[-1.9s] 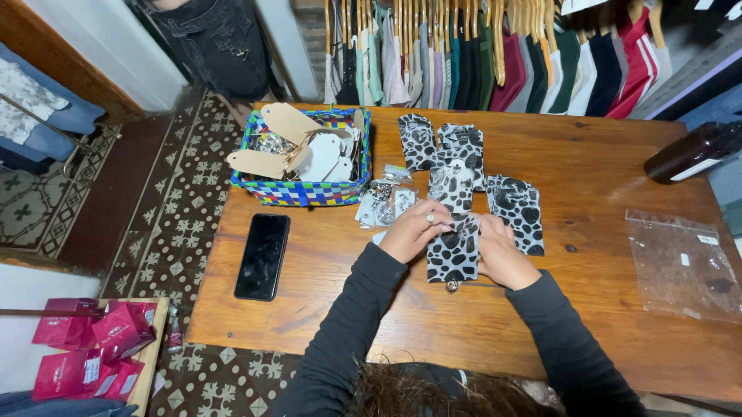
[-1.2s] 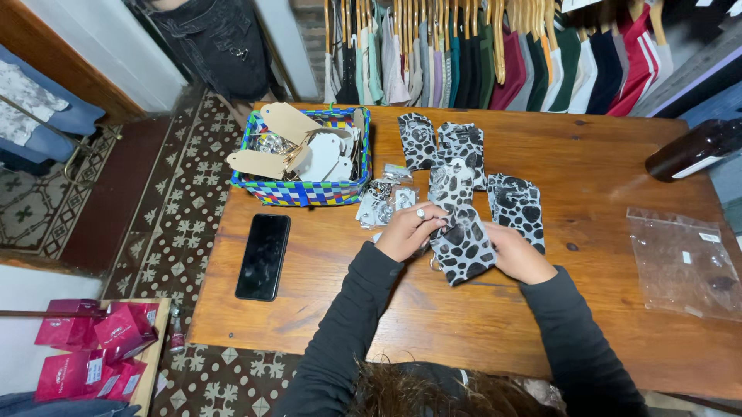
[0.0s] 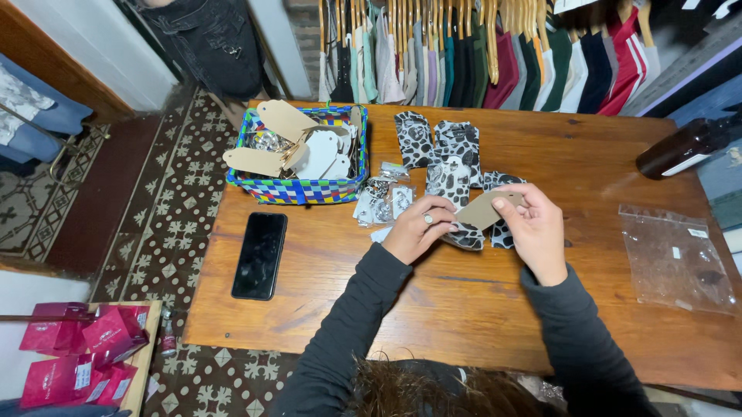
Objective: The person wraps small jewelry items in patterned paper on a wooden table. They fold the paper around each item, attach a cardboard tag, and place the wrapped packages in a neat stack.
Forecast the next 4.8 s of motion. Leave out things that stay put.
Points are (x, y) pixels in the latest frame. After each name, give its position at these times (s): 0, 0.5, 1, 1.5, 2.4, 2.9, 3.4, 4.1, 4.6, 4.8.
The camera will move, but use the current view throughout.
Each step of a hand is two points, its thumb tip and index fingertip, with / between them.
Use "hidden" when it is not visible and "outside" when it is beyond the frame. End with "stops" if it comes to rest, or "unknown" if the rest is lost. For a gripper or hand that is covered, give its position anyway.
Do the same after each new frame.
black-spotted patterned pouch: (464, 236) (464, 242) (468, 252) (470, 261) (465, 262) (466, 261) (470, 260) (454, 263) (457, 260) (453, 256)
tan cardboard jewelry tag: (487, 208) (502, 211) (517, 210) (485, 205) (486, 205) (472, 217) (483, 206) stops
left hand: (455, 223)/(457, 220) (455, 221)/(453, 218) (457, 221)/(465, 221) (458, 223)/(472, 219) (452, 220)/(463, 205) (449, 216)/(452, 215) (462, 234)/(467, 229) (459, 226)/(460, 224) (461, 228)/(463, 224) (458, 225)/(458, 219)
right hand: (497, 200)/(499, 186) (521, 196)/(531, 182) (529, 190)/(549, 168) (494, 193)/(499, 180) (501, 194)/(503, 183) (482, 205)/(478, 196) (496, 196)/(495, 187) (490, 200)/(491, 189) (493, 200)/(498, 186) (484, 205)/(490, 195)

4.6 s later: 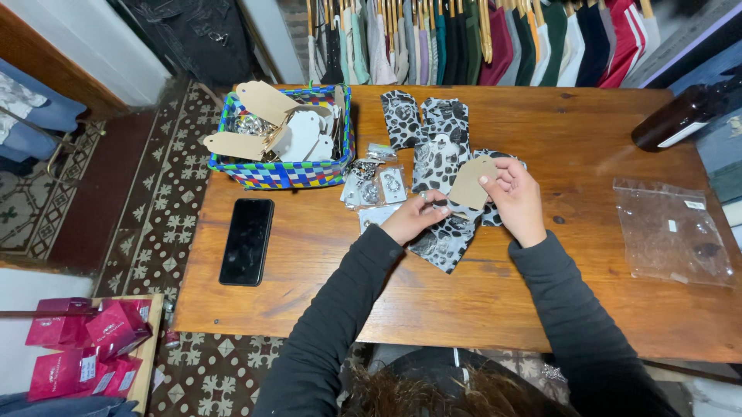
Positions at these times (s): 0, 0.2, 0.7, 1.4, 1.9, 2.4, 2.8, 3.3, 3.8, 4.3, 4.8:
black-spotted patterned pouch: (445, 241) (442, 237) (434, 234) (432, 228) (438, 226) (445, 225) (459, 212) (453, 215) (457, 222) (449, 218) (444, 200)
tan cardboard jewelry tag: (471, 185) (465, 186) (456, 197) (442, 189) (446, 190) hidden hidden hidden hidden hidden hidden
left hand: (449, 208)/(451, 205) (446, 205)/(446, 199) (442, 201)/(442, 194) (428, 187)/(427, 183) (435, 189)/(438, 189) (435, 192)/(428, 178) (468, 231)/(454, 183) (443, 206)/(451, 197) (457, 216)/(449, 195) (456, 216)/(436, 199) (407, 181)/(418, 185)
right hand: (480, 178)/(486, 163) (471, 184)/(477, 173) (463, 195)/(471, 184) (457, 203)/(454, 179) (464, 196)/(452, 174) (462, 198)/(454, 194) (457, 201)/(469, 208) (460, 203)/(462, 195) (466, 188)/(469, 182) (460, 208)/(454, 188) (460, 190)/(459, 160)

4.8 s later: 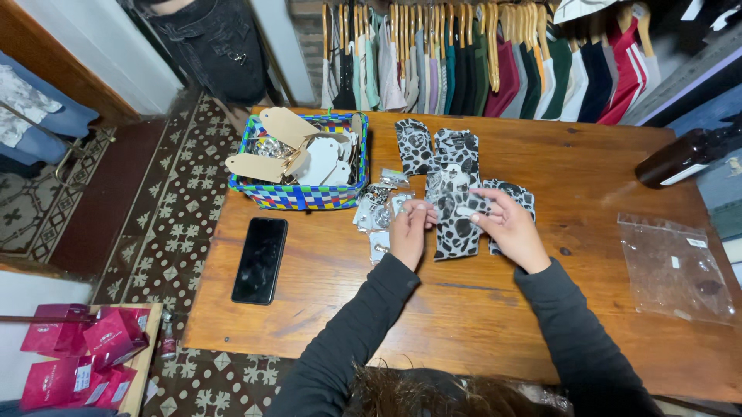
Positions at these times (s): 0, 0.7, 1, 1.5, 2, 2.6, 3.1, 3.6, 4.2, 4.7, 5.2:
black-spotted patterned pouch: (457, 225) (425, 118) (425, 133) (421, 141) stops
black-spotted patterned pouch: (515, 200) (515, 200) (515, 200) (515, 200) (497, 224) (455, 249) (458, 258) (441, 250) (443, 254) (461, 246) (462, 275)
left hand: (420, 205)/(431, 208) (406, 117)/(406, 115) (407, 131)/(406, 133) (430, 148)/(426, 117) (472, 215)/(466, 181) (461, 220)/(463, 219) (452, 208)/(472, 216) (458, 217)/(455, 197) (465, 222)/(459, 211) (452, 222)/(464, 225) (470, 256)/(466, 247)
right hand: (474, 216)/(474, 187) (502, 213)/(512, 184) (531, 210)/(531, 197) (511, 216)/(510, 210) (499, 211)/(498, 212) (472, 228)/(471, 218) (479, 224)/(478, 219) (474, 224)/(475, 220) (472, 227)/(474, 223) (487, 223)/(484, 226) (474, 215)/(468, 221)

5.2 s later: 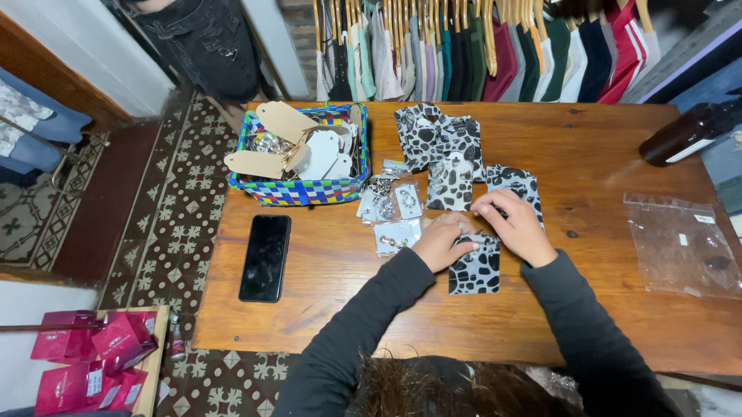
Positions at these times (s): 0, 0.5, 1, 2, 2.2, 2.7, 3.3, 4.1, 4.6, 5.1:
black-spotted patterned pouch: (474, 265) (476, 291) (487, 253) (467, 231) (472, 232) (463, 218) (456, 226) (463, 237) (465, 228) (464, 234)
white earring card in clear sleeve: (397, 236) (400, 238) (442, 189) (477, 198) (483, 205) (493, 190) (499, 187) (476, 211) hidden hidden
left hand: (477, 245)/(472, 236) (469, 263)/(467, 257) (464, 247)/(462, 232) (458, 221)/(455, 207) (458, 213)/(456, 208) (477, 201)/(472, 201) (458, 189)/(457, 193) (478, 199)/(473, 200) (466, 188)/(463, 192) (461, 197)/(463, 201)
right hand: (480, 203)/(474, 210) (413, 244)/(420, 221) (459, 186)/(459, 174) (495, 187)/(486, 183) (497, 189)/(489, 187) (503, 176)/(496, 171) (519, 181)/(517, 168) (482, 204)/(486, 185) (479, 209)/(477, 198) (480, 212)/(479, 210)

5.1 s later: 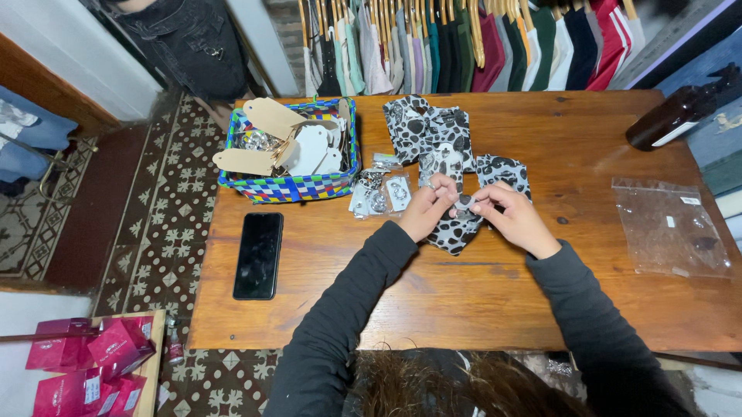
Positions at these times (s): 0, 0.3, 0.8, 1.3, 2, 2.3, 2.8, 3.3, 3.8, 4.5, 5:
black-spotted patterned pouch: (457, 227) (459, 226) (458, 211) (461, 181) (450, 171) stops
black-spotted patterned pouch: (504, 175) (504, 175) (504, 175) (504, 175) (504, 175) (504, 175) (508, 206) (485, 236) (470, 231) (471, 263) (464, 279)
left hand: (453, 191)/(455, 195) (457, 195)/(459, 197) (444, 182)/(437, 169) (440, 167)/(430, 135) (460, 192)/(461, 169) (466, 202)/(471, 182) (462, 205)/(466, 190) (453, 199)/(452, 191) (456, 208)/(460, 207) (453, 240)/(452, 242) (461, 248)/(461, 247)
right hand: (473, 205)/(472, 202) (473, 206)/(480, 201) (461, 188)/(457, 174) (505, 180)/(502, 170) (500, 195)/(503, 191) (487, 196)/(502, 186) (505, 183)/(511, 181) (509, 175)/(472, 193) (474, 204)/(471, 190) (418, 204)/(414, 197) (407, 205)/(397, 194)

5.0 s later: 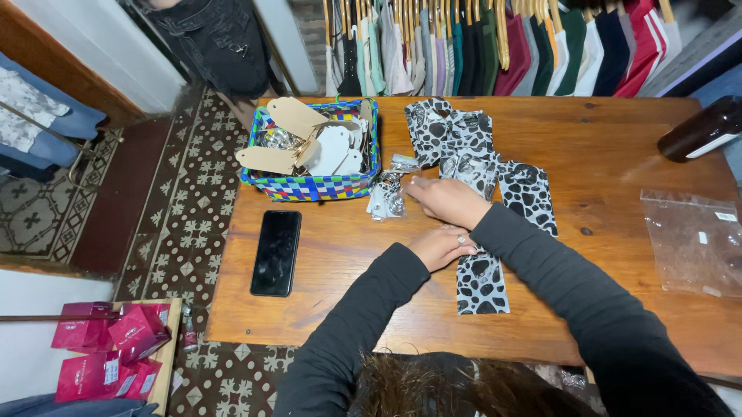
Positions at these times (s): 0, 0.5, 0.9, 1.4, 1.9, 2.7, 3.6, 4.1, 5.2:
black-spotted patterned pouch: (481, 281) (476, 246) (464, 242) (461, 243) (465, 250) (443, 251) (455, 235) (443, 216) (450, 197)
small white jewelry card in clear bag: (415, 183) (468, 191) (474, 194) (470, 199) (470, 207) hidden hidden hidden hidden
left hand: (475, 250)/(475, 250) (462, 223)/(463, 220) (456, 215)/(451, 212) (459, 214)/(450, 214) (460, 217)/(451, 215) (453, 207)/(444, 210) (465, 226)/(449, 181) (432, 182)/(447, 188) (444, 171)/(447, 151)
right hand: (423, 205)/(413, 194) (473, 175)/(462, 161) (480, 181)/(488, 164) (472, 185)/(480, 175) (470, 191)/(475, 180) (461, 215)/(453, 217) (470, 212)/(462, 210) (523, 189)/(524, 179) (525, 185)/(526, 188)

